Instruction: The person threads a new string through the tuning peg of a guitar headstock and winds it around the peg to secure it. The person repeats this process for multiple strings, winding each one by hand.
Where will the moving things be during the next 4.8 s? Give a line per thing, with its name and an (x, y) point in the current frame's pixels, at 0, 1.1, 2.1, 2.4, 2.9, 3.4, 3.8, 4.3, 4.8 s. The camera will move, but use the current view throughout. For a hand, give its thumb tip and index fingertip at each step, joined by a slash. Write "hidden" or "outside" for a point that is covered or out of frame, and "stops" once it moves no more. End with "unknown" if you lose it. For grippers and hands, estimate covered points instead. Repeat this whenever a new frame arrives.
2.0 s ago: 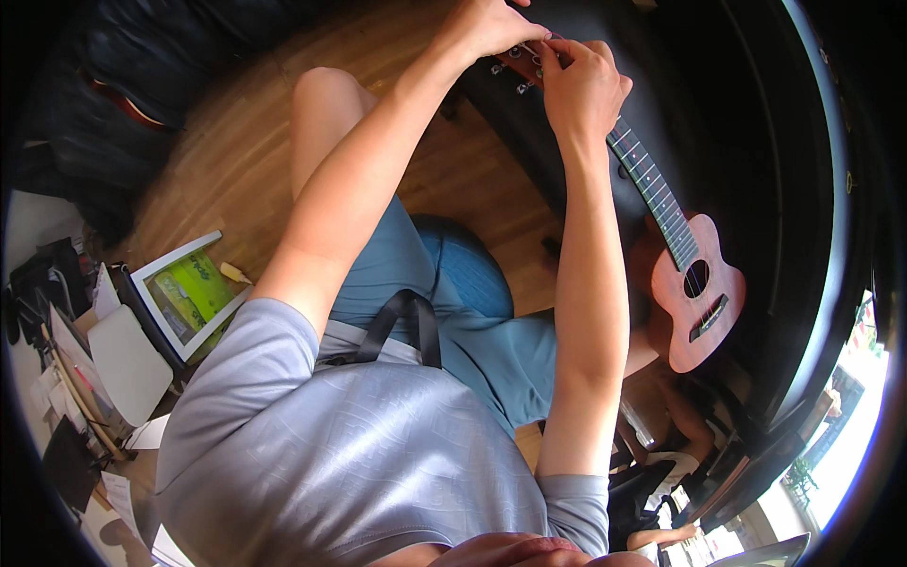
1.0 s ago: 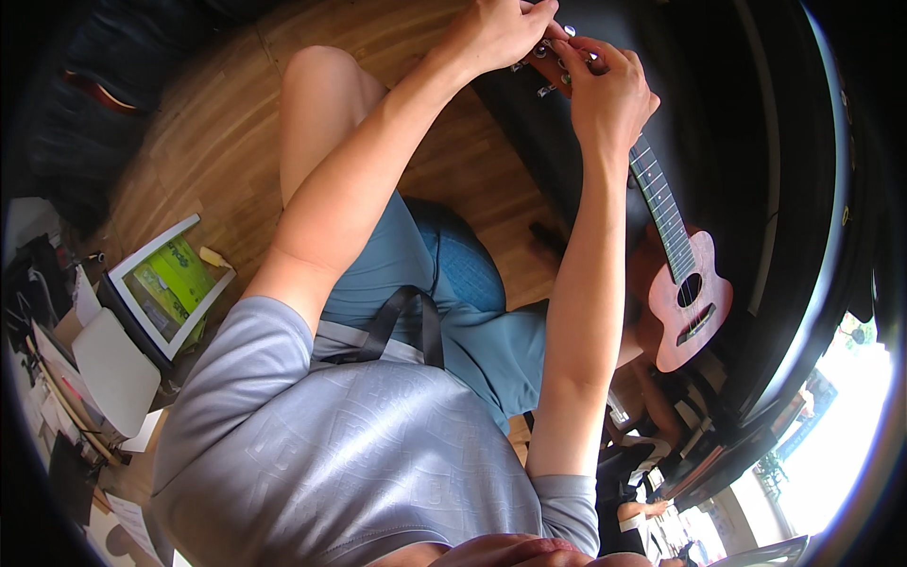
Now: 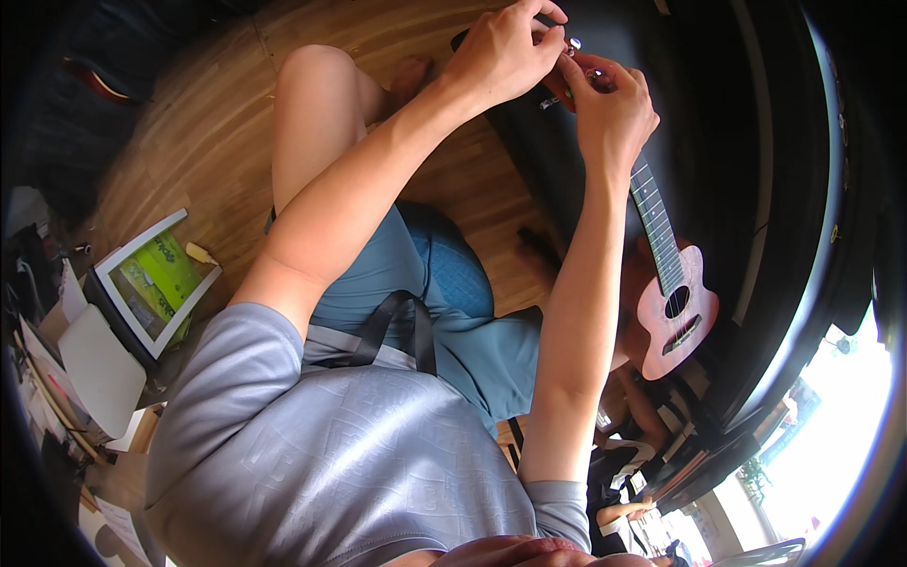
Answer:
wooden ukulele: (662, 241) (667, 253) (631, 181) (583, 98) (633, 184) (648, 203) (650, 206) (646, 205) (643, 204)
left hand: (553, 28)/(551, 17) (573, 50)/(575, 49) (567, 44)/(566, 28) (564, 44)/(567, 27) (565, 43)/(571, 29) (567, 44)/(571, 30) (572, 46)/(574, 30) (577, 43)/(577, 36) (579, 49)/(581, 40)
right hand: (569, 61)/(583, 60) (597, 50)/(620, 22) (593, 56)/(591, 44) (588, 56)/(588, 51) (589, 62)/(586, 51) (595, 57)/(595, 51) (598, 54)/(598, 49) (589, 62)/(595, 55) (596, 57)/(602, 58)

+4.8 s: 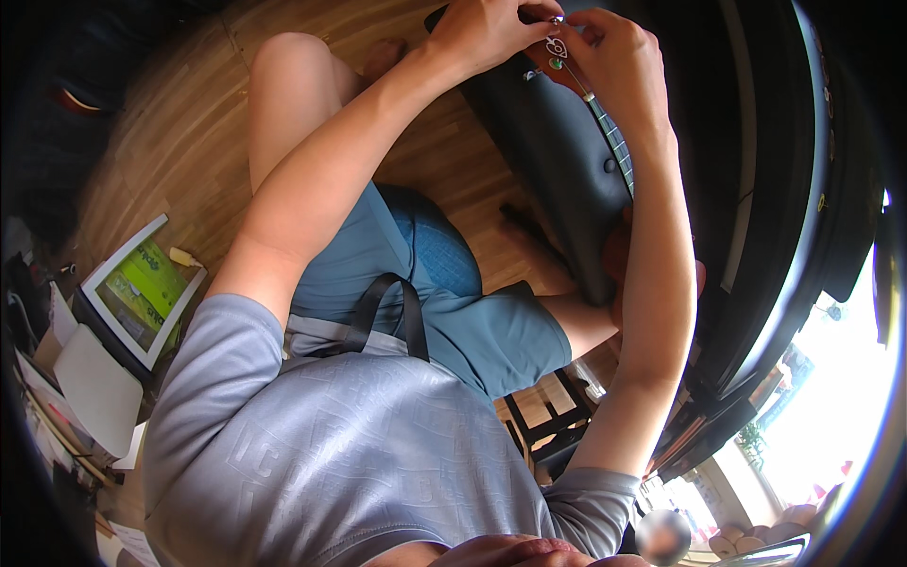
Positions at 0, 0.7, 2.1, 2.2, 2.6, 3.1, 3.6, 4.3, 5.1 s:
wooden ukulele: (628, 173) (634, 175) (638, 183) (637, 182) (633, 184) (635, 181) (639, 184) (643, 191) (643, 192)
right hand: (574, 28)/(580, 29) (575, 32)/(581, 32) (577, 29)/(582, 26) (576, 29)/(583, 27) (571, 31)/(583, 29) (580, 26)/(583, 22) (578, 13)/(586, 13) (584, 10)/(598, 11) (579, 16)/(583, 15)

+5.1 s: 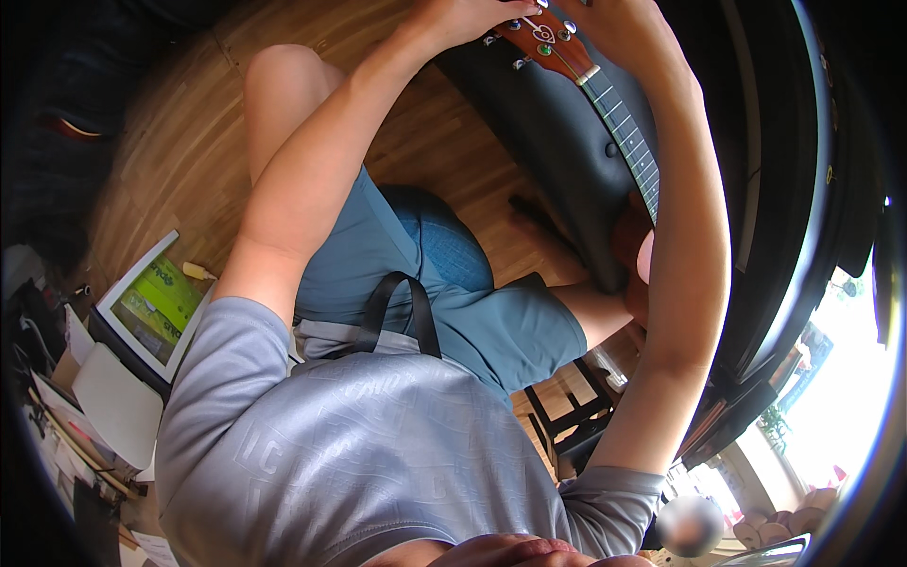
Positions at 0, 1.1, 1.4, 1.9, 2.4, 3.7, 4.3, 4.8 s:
right hand: outside outside outside (549, 11)/(561, 12) (563, 15)/(568, 14) outside (554, 2)/(566, 3) (556, 19)/(569, 24)

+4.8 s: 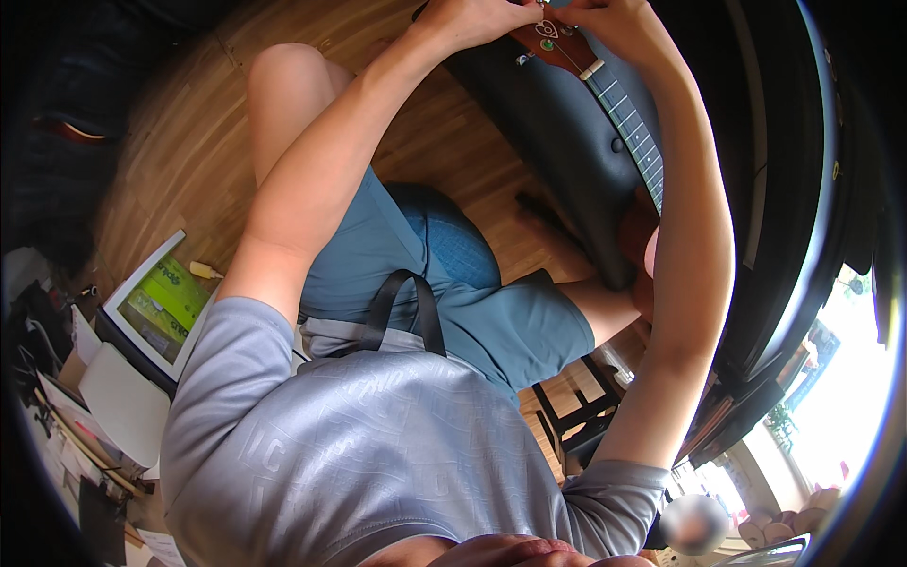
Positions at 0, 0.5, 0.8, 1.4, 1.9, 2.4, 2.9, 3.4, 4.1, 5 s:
wooden ukulele: (651, 172) (650, 172) (643, 167) (646, 161) (652, 166) (653, 168) (648, 159) (645, 154) (646, 155) (649, 164)
thin ukulele string: hidden hidden hidden hidden (586, 30) (607, 51) (630, 77) (651, 104) (655, 114) hidden
right hand: (560, 13)/(573, 19) outside/(577, 4) outside outside (574, 9)/(578, 4) (567, 5)/(573, 4) (543, 2)/outside outside (567, 7)/outside (557, 6)/outside

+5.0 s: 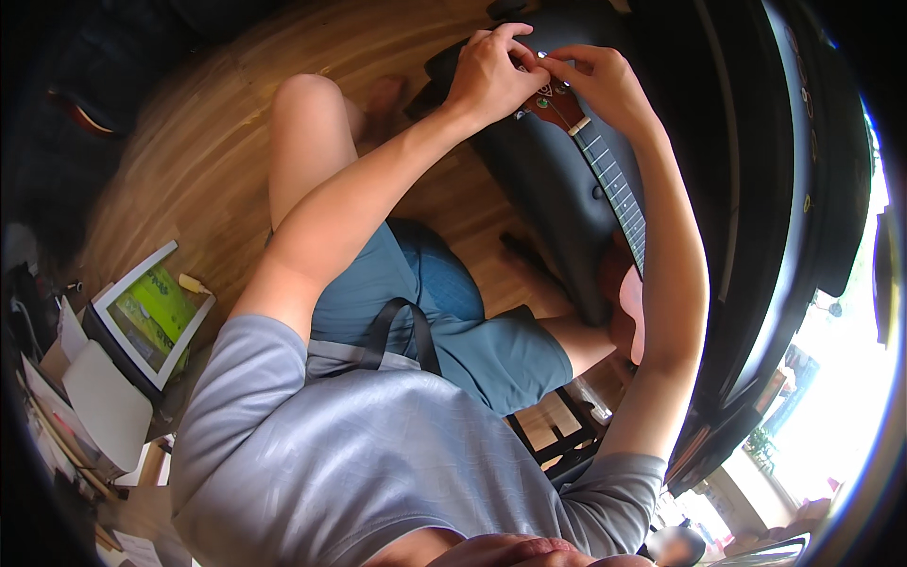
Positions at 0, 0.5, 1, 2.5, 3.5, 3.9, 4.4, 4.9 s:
right hand: (555, 64)/(552, 56) (562, 65)/(556, 55) (558, 66)/(554, 59) (554, 60)/(550, 55) (555, 70)/(561, 70) (556, 71)/(562, 71) (564, 72)/(566, 72) (560, 55)/(562, 48)

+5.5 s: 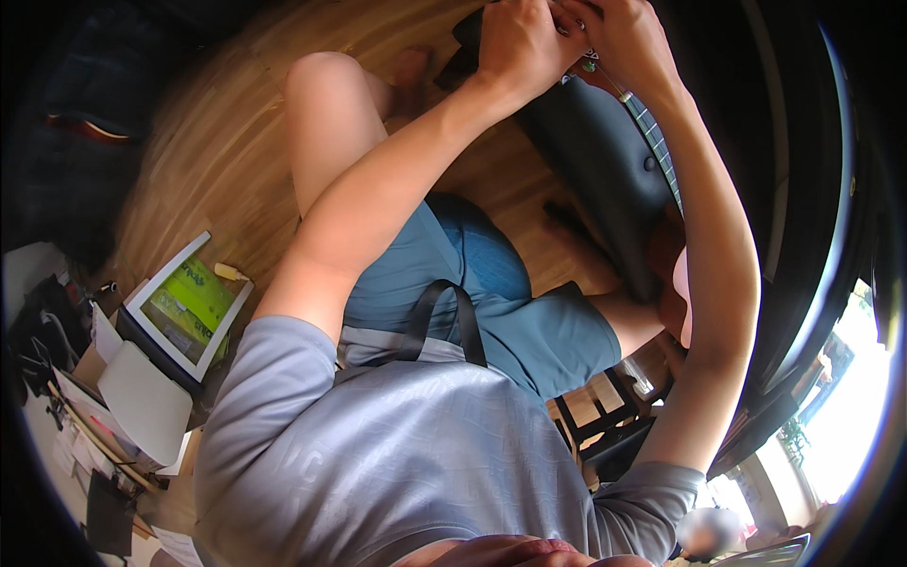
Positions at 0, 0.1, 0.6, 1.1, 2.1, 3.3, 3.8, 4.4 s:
wooden ukulele: (669, 176) (665, 171) (664, 166) (673, 178) (670, 178) (671, 183) (674, 190) (677, 194)
left hand: (582, 26)/outside (573, 19)/outside (579, 26)/outside (583, 35)/(576, 19) (572, 23)/(566, 13) (568, 9)/(555, 0) (567, 4)/outside (559, 8)/(552, 4)
right hand: (576, 14)/(580, 10) (577, 7)/(580, 10) (587, 20)/(584, 15) (597, 27)/(589, 20) (591, 20)/(609, 43) (581, 5)/(606, 23) outside/(597, 13) outside/(597, 19)

